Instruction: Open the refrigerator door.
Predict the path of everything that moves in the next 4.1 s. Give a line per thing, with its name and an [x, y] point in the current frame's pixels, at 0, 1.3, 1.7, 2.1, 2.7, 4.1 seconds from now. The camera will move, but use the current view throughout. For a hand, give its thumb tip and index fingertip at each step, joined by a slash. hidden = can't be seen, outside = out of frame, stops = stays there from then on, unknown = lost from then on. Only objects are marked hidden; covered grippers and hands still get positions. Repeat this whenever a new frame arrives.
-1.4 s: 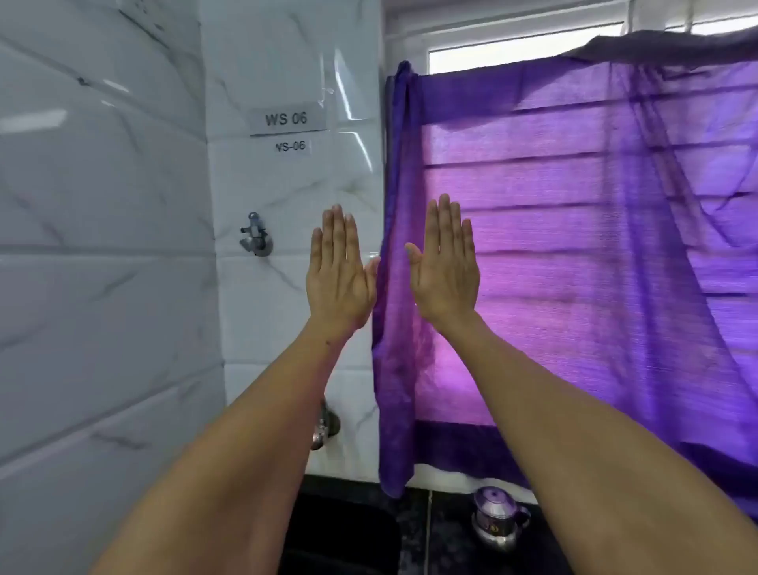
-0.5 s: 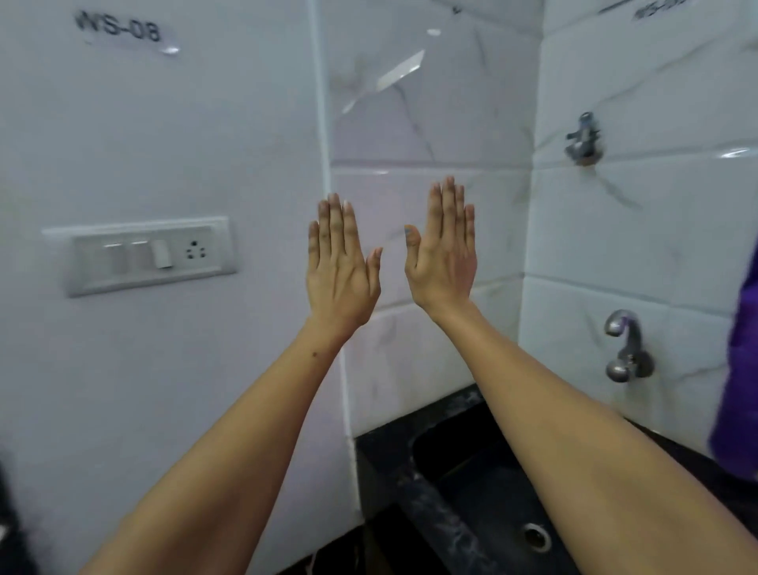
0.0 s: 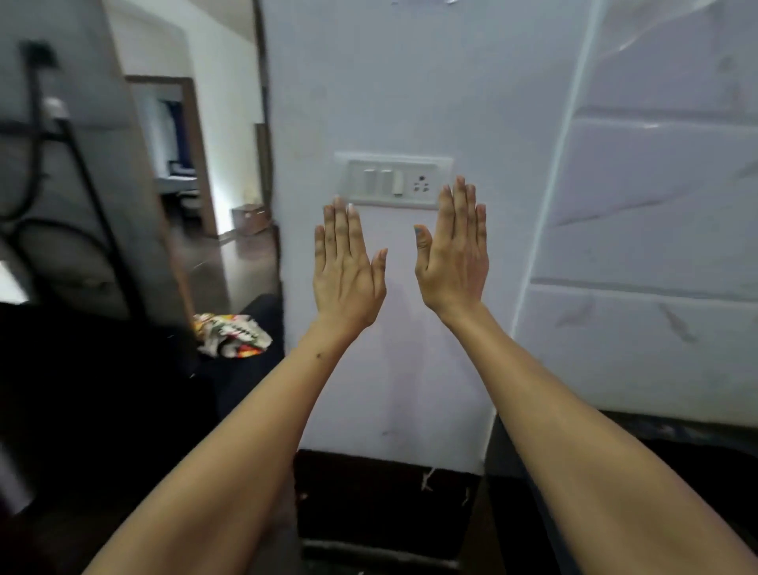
right hand: [424, 217]/[450, 187] outside unknown

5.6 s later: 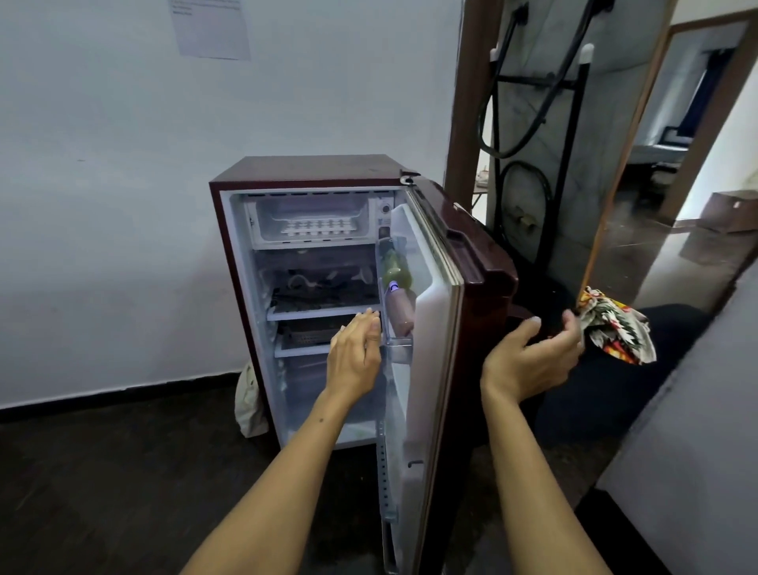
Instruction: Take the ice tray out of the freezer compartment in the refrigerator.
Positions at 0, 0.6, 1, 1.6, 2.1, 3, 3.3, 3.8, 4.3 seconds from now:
maroon refrigerator door: [436, 379] [477, 372] [492, 367] [497, 356] [516, 349] stops
left hand: [374, 319]/[378, 311] [461, 315]/[463, 309] [510, 318]/[508, 308] [493, 305]/[490, 301] [333, 272]/[347, 290] [285, 233]/[285, 238] [287, 222]/[280, 225] [287, 228]/[285, 231] [283, 225]/[277, 223]
right hand: [537, 316]/[562, 312] [466, 368]/[481, 338] [513, 346]/[535, 314] [534, 316]/[559, 304] [405, 260]/[417, 265] [344, 228]/[347, 232] [345, 219]/[357, 221] [353, 224]/[357, 224] [356, 220]/[358, 219]

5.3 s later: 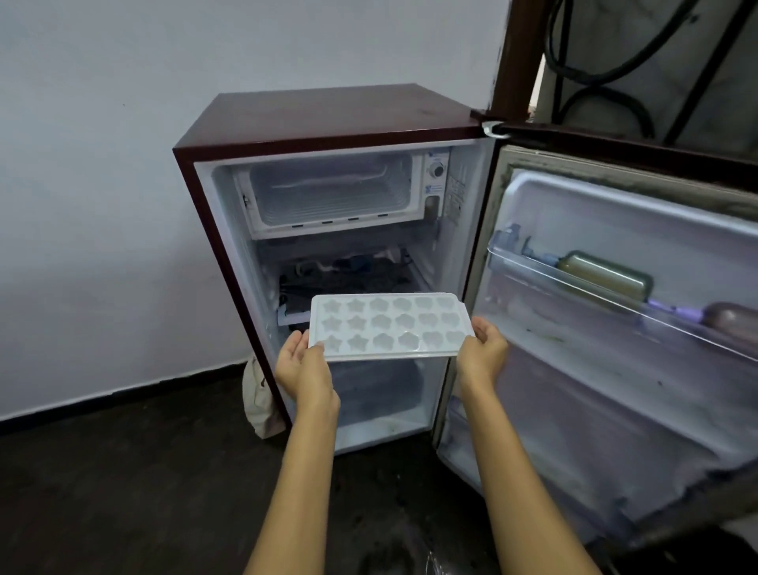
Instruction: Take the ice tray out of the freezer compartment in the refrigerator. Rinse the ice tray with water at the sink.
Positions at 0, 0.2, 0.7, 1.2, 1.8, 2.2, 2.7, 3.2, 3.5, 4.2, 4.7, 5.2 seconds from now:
white ice tray: [388, 325] [421, 357] [563, 460] outside hidden hidden hidden hidden hidden hidden hidden hidden
left hand: [320, 349]/[296, 337] [344, 382]/[322, 366] [462, 450]/[458, 427] [717, 511]/[712, 481] outside unknown
right hand: [470, 344]/[474, 319] [508, 378]/[516, 350] [716, 558]/[732, 508] outside unknown

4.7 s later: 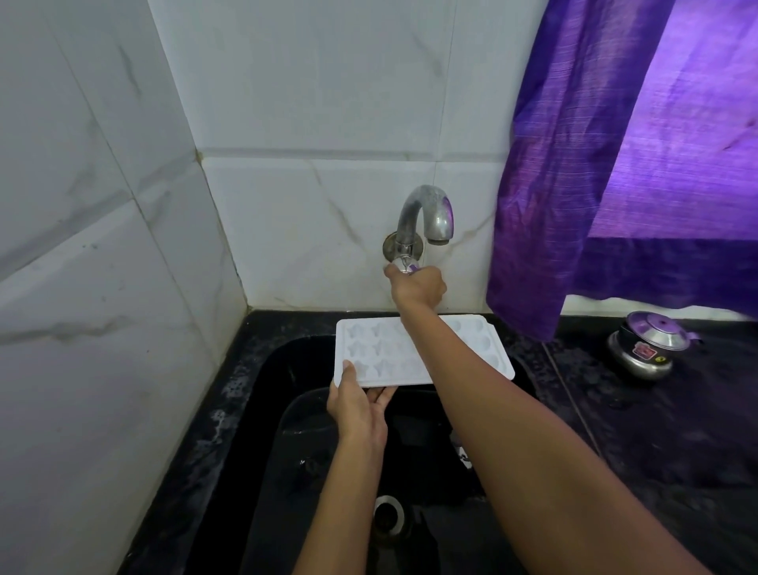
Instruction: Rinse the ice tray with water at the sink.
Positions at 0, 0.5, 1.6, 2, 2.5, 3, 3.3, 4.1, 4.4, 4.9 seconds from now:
white ice tray: [420, 350] [425, 352] [410, 391] [437, 413] [427, 416] [428, 425] [416, 422] [436, 392] [423, 389] [452, 390]
left hand: [355, 359]/[360, 357] [359, 363]/[363, 360] [344, 404]/[351, 399] [366, 423]/[377, 417] [351, 426]/[365, 421] [325, 433]/[369, 454] [348, 436]/[363, 420] [363, 402]/[377, 387] [351, 409]/[363, 389] [378, 403]/[392, 389]
right hand: [389, 265]/[405, 275] [392, 269]/[405, 280] [403, 390]/[452, 359] [395, 409]/[432, 377] [380, 433]/[422, 359] [418, 423]/[401, 420] [406, 447]/[403, 439] [387, 382]/[423, 356] [392, 384]/[408, 351] [391, 393]/[397, 361]

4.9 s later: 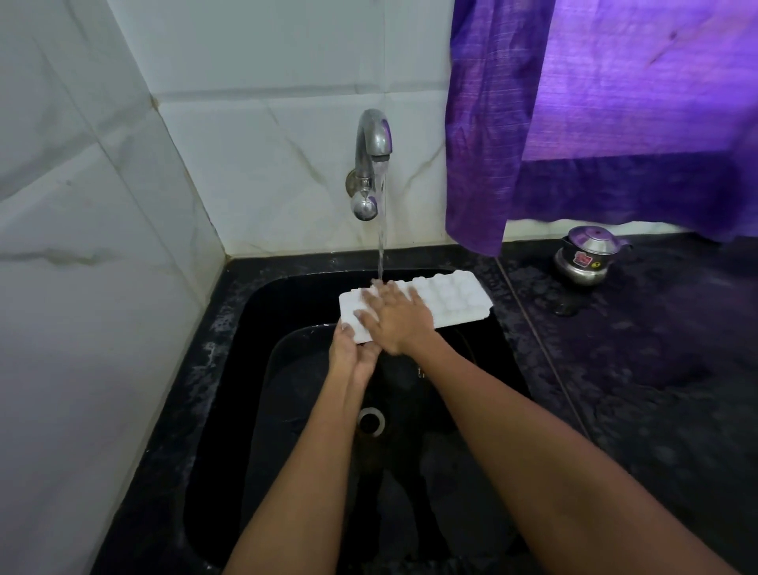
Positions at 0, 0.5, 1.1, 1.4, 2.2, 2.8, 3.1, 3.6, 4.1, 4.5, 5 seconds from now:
white ice tray: [415, 305] [379, 318] [373, 345] [396, 344] [426, 321] [430, 314] [427, 308] [404, 311] [369, 319] [335, 314] [331, 311]
left hand: [351, 321]/[364, 311] [314, 332]/[324, 315] [288, 327]/[311, 343] [325, 354]/[329, 341] [362, 330]/[365, 325] [368, 319]/[373, 319] [365, 316]/[370, 316] [349, 310]/[350, 315] [310, 315]/[318, 325] [272, 315]/[280, 324] [269, 314]/[278, 323]
right hand: [360, 309]/[365, 285] [321, 323]/[334, 296] [404, 335]/[420, 328] [427, 312]/[455, 329] [483, 317]/[478, 322] [503, 312]/[487, 327] [499, 305]/[484, 320] [473, 304]/[461, 321] [433, 300]/[423, 316] [394, 292]/[390, 302] [396, 285]/[389, 300]

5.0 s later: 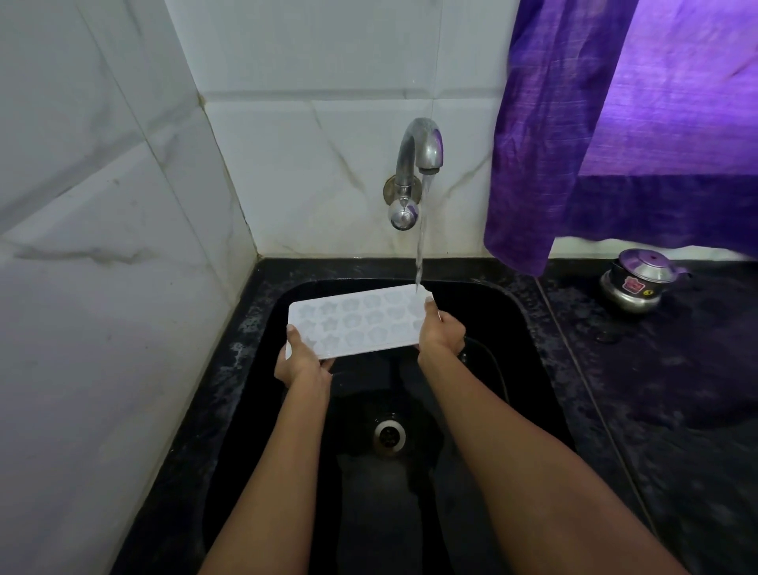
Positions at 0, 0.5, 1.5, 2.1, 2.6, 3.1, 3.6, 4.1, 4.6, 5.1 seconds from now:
white ice tray: [360, 321] [386, 331] [396, 344] [405, 398] [409, 402] [406, 392] stops
left hand: [297, 321]/[306, 329] [325, 326]/[334, 332] [332, 342]/[341, 348] [325, 413]/[334, 414] [325, 420]/[336, 419] [327, 399]/[338, 401] [303, 412]/[347, 388] [311, 412]/[350, 393] stops
right hand: [428, 299]/[420, 314] [425, 224]/[433, 231] [411, 249]/[407, 262] [488, 358]/[465, 341] [476, 361]/[470, 348] [482, 362]/[469, 349] [480, 368]/[468, 339] [486, 389]/[437, 354] [479, 392]/[442, 366] [473, 385]/[439, 360]

